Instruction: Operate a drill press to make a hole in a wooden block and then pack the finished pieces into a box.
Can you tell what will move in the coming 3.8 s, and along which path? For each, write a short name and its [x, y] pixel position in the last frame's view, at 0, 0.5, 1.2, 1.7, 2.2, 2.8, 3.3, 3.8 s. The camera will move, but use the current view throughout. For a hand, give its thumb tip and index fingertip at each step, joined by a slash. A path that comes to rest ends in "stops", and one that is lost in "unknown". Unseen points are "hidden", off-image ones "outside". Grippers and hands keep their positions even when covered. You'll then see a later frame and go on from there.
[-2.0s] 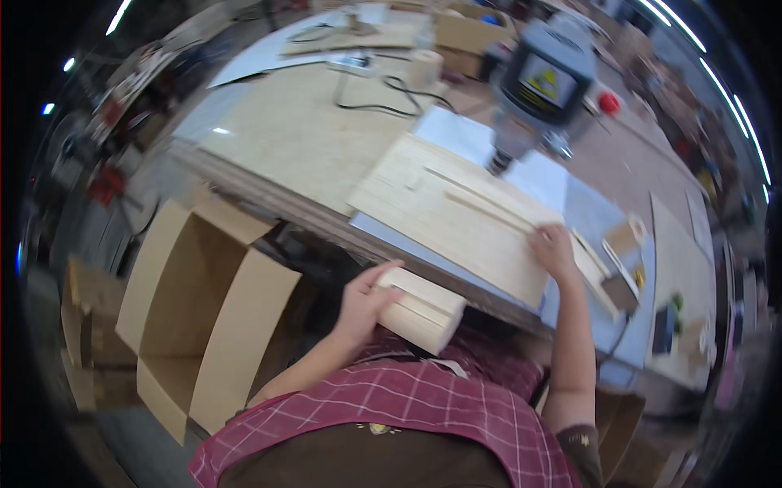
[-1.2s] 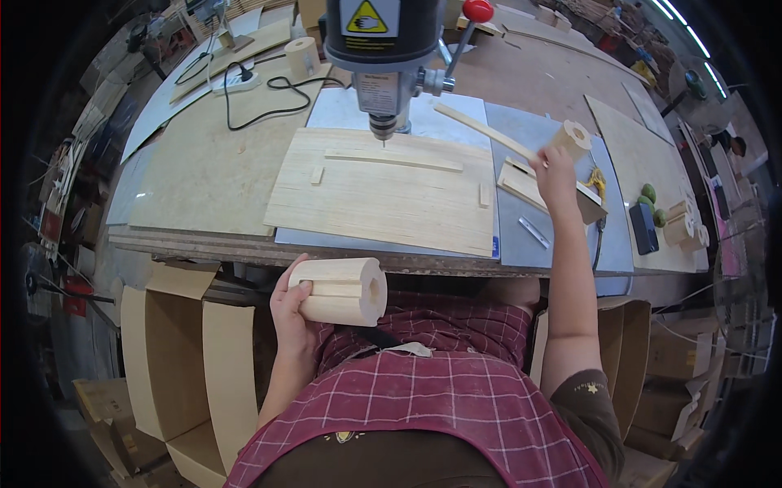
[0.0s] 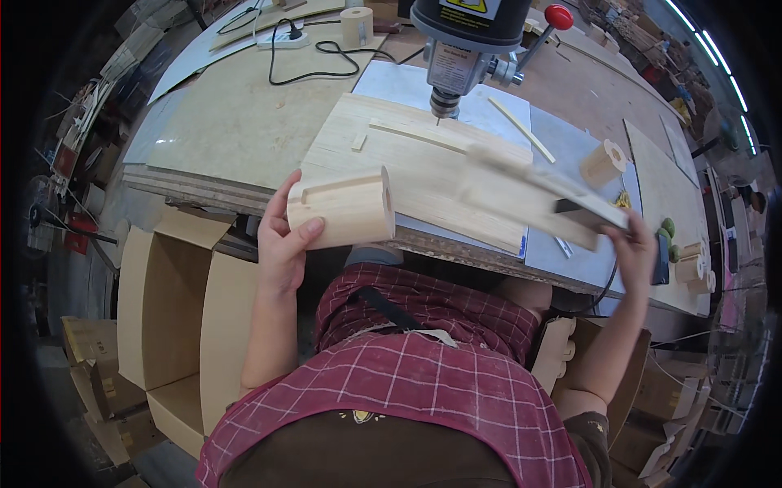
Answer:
grooved wooden cylinder block: [342, 211] [358, 197] [377, 192] [414, 195] [425, 193] [434, 148] [420, 146] [420, 148]
wooden drilling jig with slotted guide: [550, 201] [465, 197] [466, 202] [471, 201] [477, 204] [478, 165] [466, 163] [465, 163]
left hand: [318, 223]/[298, 175] [343, 203]/[321, 161] [366, 204]/[344, 151] [402, 210]/[374, 147] [420, 217]/[382, 163] [427, 165]/[398, 124] [423, 168]/[389, 123] [421, 168]/[388, 124]
right hand: [606, 230]/[615, 211] [504, 202]/[509, 184] [507, 197]/[509, 179] [502, 201]/[508, 183] [496, 207]/[514, 185] [496, 173]/[517, 159] [485, 170]/[507, 151] [600, 43]/[598, 44]

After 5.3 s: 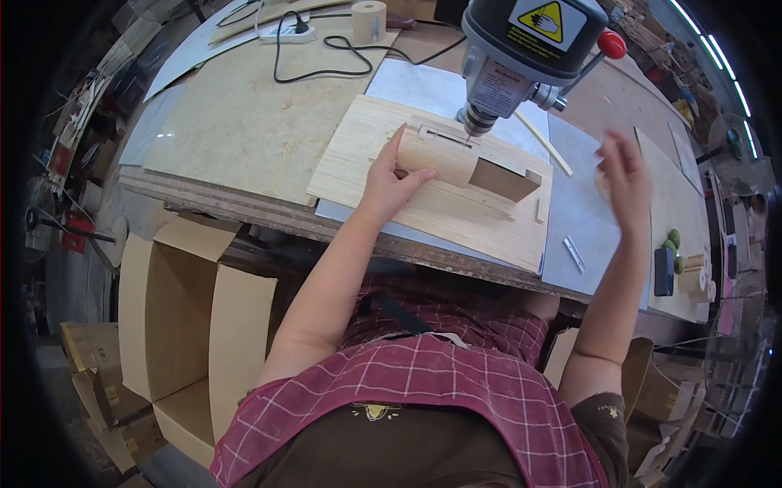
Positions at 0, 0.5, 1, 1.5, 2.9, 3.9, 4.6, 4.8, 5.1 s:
wooden base board with guide strips: [433, 187] [433, 187] [433, 187] [433, 187] [433, 187] [433, 187] [449, 186] stops
drill press lever with red knob: [593, 63] [593, 69] [593, 87] [570, 116] [565, 117] [603, 47] stops
left hand: [434, 175]/[407, 128] [435, 176]/[410, 130] [436, 174]/[412, 129] [435, 175]/[412, 130] [433, 175]/[408, 130] [322, 143]/[314, 136] [334, 160]/[329, 162] [345, 175]/[337, 179] [345, 179]/[336, 180]
right hand: [602, 147]/[601, 133] [621, 29]/[599, 44] [617, 55]/[608, 71] [576, 121]/[590, 156] [573, 126]/[575, 134] [540, 224]/[546, 221] [546, 216]/[550, 210] [555, 208]/[557, 201] [555, 208]/[556, 200]

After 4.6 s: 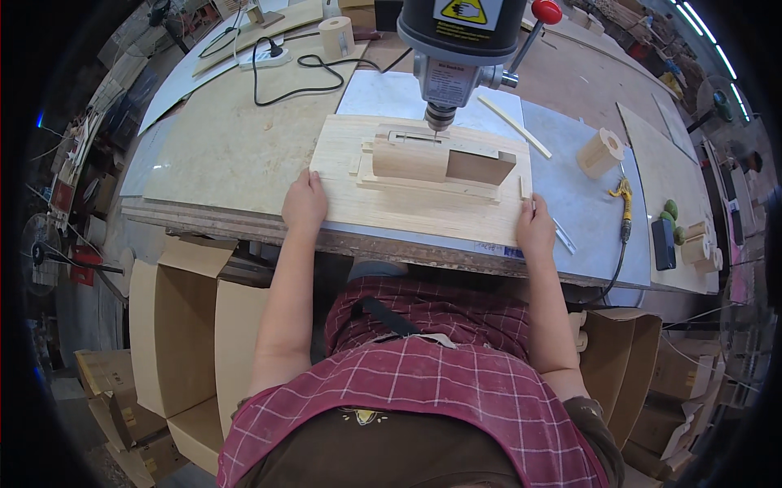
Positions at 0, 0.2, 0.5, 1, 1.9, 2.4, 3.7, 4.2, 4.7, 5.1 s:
grooved wooden cylinder block: [411, 157] [426, 161] [425, 164] [428, 164] [426, 164] [453, 162] stops
wooden drilling jig with slotted guide: [464, 170] [479, 167] [479, 168] [480, 169] [479, 169] [504, 169] stops
drill press lever with red knob: [532, 37] [532, 37] [532, 37] [532, 37] [532, 37] [532, 37] [551, 84] [539, 104] [529, 116] [525, 117]
left hand: [314, 173]/[311, 175] [325, 185]/[320, 191] [326, 189]/[319, 191] [325, 190]/[315, 186] [420, 178]/[383, 143] [447, 183]/[409, 142] stops
right hand: [528, 202]/[533, 195] [537, 193]/[540, 186] [538, 193]/[539, 184] [538, 194]/[539, 185] [548, 176]/[547, 171] [590, 138]/[585, 133] [566, 69]/[568, 84] [548, 120]/[544, 128] [521, 150]/[518, 141] [514, 150]/[513, 142]

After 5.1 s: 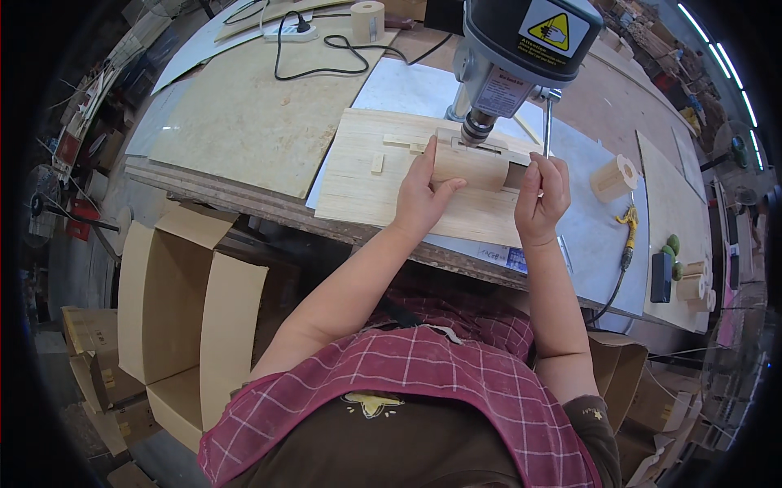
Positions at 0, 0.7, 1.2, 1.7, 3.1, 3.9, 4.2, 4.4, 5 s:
grooved wooden cylinder block: [470, 166] [471, 164] [469, 166] [449, 229] [415, 275] [406, 293] [407, 292] [402, 292] [429, 285]
wooden drilling jig with slotted guide: [514, 178] [519, 179] [516, 179] [501, 241] [513, 297] [487, 310] [490, 308] [487, 307] [483, 293]
drill press lever with red knob: [547, 132] [591, 38] [595, 44] stops
left hand: [463, 184]/[431, 137] [463, 182]/[431, 135] [457, 187]/[426, 140] [434, 259]/[407, 190] [394, 280]/[377, 239] [394, 290]/[373, 253] [393, 286]/[374, 248] [391, 294]/[373, 248] [416, 314]/[396, 244]
right hand: [532, 163]/[532, 155] [585, 20]/[577, 22] [528, 175]/[531, 161] [527, 248]/[529, 230] [550, 321]/[559, 302] [520, 323]/[525, 305] [522, 322]/[528, 303] [521, 320]/[525, 301] [499, 303]/[502, 285]

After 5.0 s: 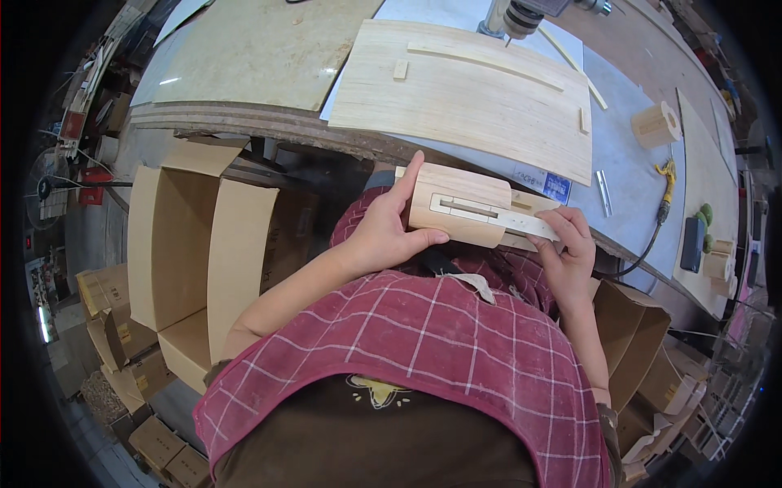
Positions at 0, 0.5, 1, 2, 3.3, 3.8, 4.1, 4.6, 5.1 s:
grooved wooden cylinder block: [459, 206] [481, 137] [493, 96] [484, 68] stops
wooden drilling jig with slotted guide: [519, 222] [544, 161] [549, 118] [542, 92] stops
drill press lever with red knob: hidden hidden hidden hidden [624, 9] [617, 34] [606, 44] [609, 40] hidden
left hand: [443, 239]/[423, 158] [465, 168]/[430, 87] [480, 117]/[443, 61] [476, 97]/[434, 39] [476, 100]/[432, 38] [474, 99]/[431, 38] [474, 99]/[431, 38] [475, 99]/[432, 38] [467, 87]/[431, 35]
right hand: [535, 236]/[542, 216] [565, 174]/[572, 152] [564, 121]/[576, 100] [550, 95]/[581, 65] [649, 37]/[646, 43] [614, 72]/[611, 77] [590, 79]/[588, 77] [599, 77]/[599, 78] unknown

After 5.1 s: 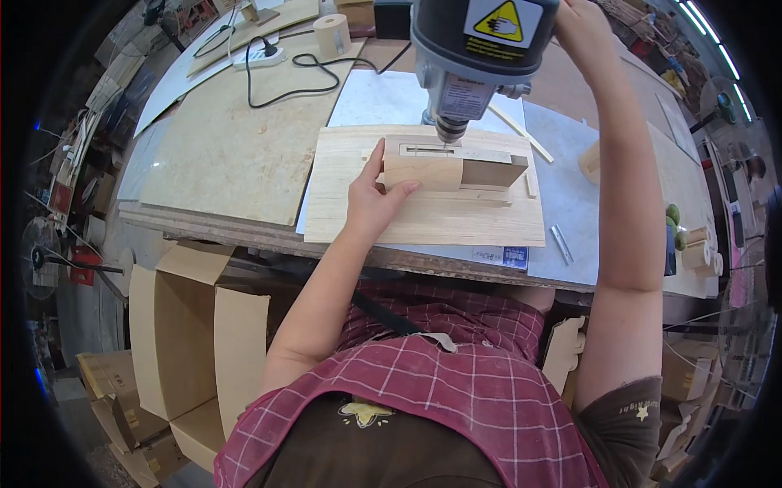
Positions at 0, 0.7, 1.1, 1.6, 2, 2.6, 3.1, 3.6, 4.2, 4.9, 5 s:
grooved wooden cylinder block: [424, 166] [448, 167] [448, 166] [451, 165] [452, 167] [451, 166] [453, 166] [444, 209] [384, 244] [400, 265] [403, 263]
wooden drilling jig with slotted guide: [479, 174] [500, 175] [501, 175] [498, 174] [497, 171] [503, 175] [504, 177] [497, 221] [523, 252] [609, 240] [611, 235]
drill press lever with red knob: [557, 24] [550, 60] [534, 107] [523, 124] [520, 123] [552, 45] [556, 25] stops
left hand: [416, 185]/[377, 140] [440, 187]/[404, 140] [439, 187]/[406, 141] [444, 187]/[407, 140] [442, 186]/[408, 138] [440, 186]/[408, 138] [441, 187]/[407, 141] [429, 242]/[397, 175] [380, 274]/[334, 198] [392, 296]/[352, 221] [388, 296]/[347, 225]
right hand: outside/[550, 14] [557, 14]/[559, 31] [549, 113]/[550, 127] [521, 155]/[516, 162] [512, 157]/[509, 157] [557, 0]/[556, 13] [529, 116]/[530, 105] [505, 227]/[513, 211] [573, 273]/[585, 260] [639, 258]/[647, 251] [635, 254]/[642, 246]

